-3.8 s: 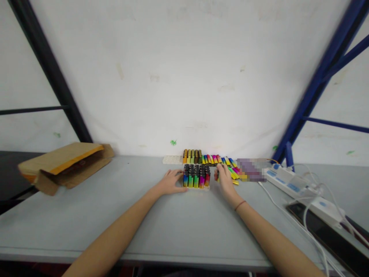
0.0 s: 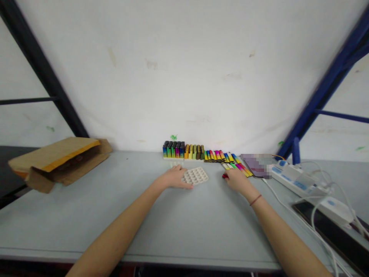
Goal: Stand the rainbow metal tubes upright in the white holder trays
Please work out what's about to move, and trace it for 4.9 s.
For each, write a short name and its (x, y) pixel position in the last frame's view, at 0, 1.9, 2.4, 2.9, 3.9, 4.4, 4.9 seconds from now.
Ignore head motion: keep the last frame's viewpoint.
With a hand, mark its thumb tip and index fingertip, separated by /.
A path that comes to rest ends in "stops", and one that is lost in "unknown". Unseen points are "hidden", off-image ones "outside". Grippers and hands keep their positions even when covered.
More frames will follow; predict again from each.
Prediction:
white holder tray with open slots: (195, 176) (208, 184) stops
red and gold metal tube: (227, 176) (223, 170) (220, 171) (220, 169) (199, 172) stops
left hand: (192, 189)/(188, 174) (198, 195)/(197, 177) stops
right hand: (227, 178)/(226, 178) (224, 163)/(223, 171) (221, 164)/(220, 171) (218, 162)/(219, 167) (203, 171)/(198, 168) (226, 168)/(223, 162) (226, 173)/(222, 171)

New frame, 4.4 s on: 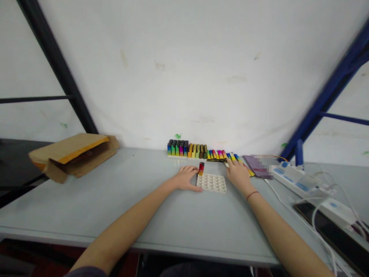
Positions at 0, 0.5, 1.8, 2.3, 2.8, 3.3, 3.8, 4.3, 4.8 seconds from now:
silver and gold metal tube: (227, 165) (224, 169) hidden hidden (222, 164) (202, 172) stops
silver and gold metal tube: (235, 169) (235, 169) (235, 169) (235, 169) (235, 169) (235, 169) (235, 169) (231, 167) (224, 168)
right hand: (229, 167)/(225, 162) (228, 172)/(224, 170) unknown

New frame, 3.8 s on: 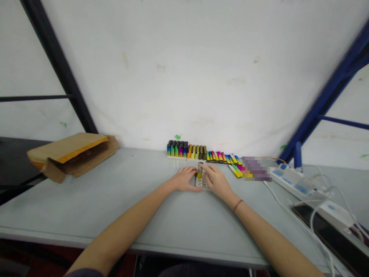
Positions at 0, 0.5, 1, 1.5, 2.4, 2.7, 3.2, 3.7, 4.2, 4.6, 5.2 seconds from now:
silver and gold metal tube: (235, 171) (230, 168) (223, 169) (227, 169) (229, 170) (229, 170) (228, 170) (216, 173) (204, 175) (200, 176) (199, 176)
right hand: (207, 174)/(199, 165) (229, 169)/(229, 170) (222, 170)/(221, 170) (230, 158)/(226, 171) (230, 161)/(230, 173) stops

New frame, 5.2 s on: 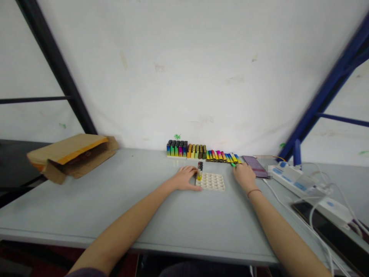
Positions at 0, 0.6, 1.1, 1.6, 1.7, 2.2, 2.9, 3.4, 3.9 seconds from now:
green and gold metal tube: (234, 165) (225, 165) (227, 166) (229, 168) (230, 168) (230, 169) (207, 171) (198, 175) (197, 175)
right hand: (235, 167)/(235, 169) (223, 167)/(221, 163) unknown

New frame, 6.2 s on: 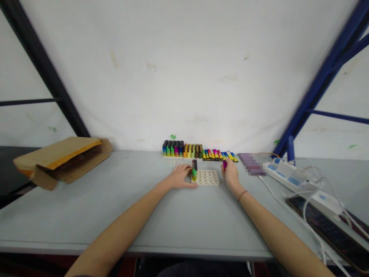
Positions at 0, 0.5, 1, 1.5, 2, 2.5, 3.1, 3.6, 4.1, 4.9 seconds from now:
magenta and gold metal tube: (225, 165) (222, 163) (219, 162) (198, 175) (195, 177) stops
red and gold metal tube: hidden hidden (231, 170) (231, 170) (231, 170) (223, 164) (226, 161) (223, 166) stops

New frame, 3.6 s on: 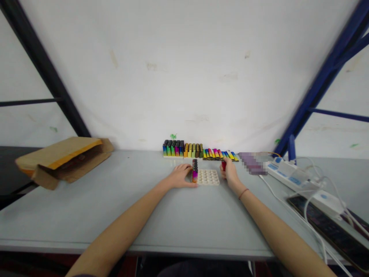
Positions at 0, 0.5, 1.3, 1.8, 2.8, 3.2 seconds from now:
red and gold metal tube: (224, 165) (224, 166) (226, 166) (217, 166) (201, 167) (201, 167)

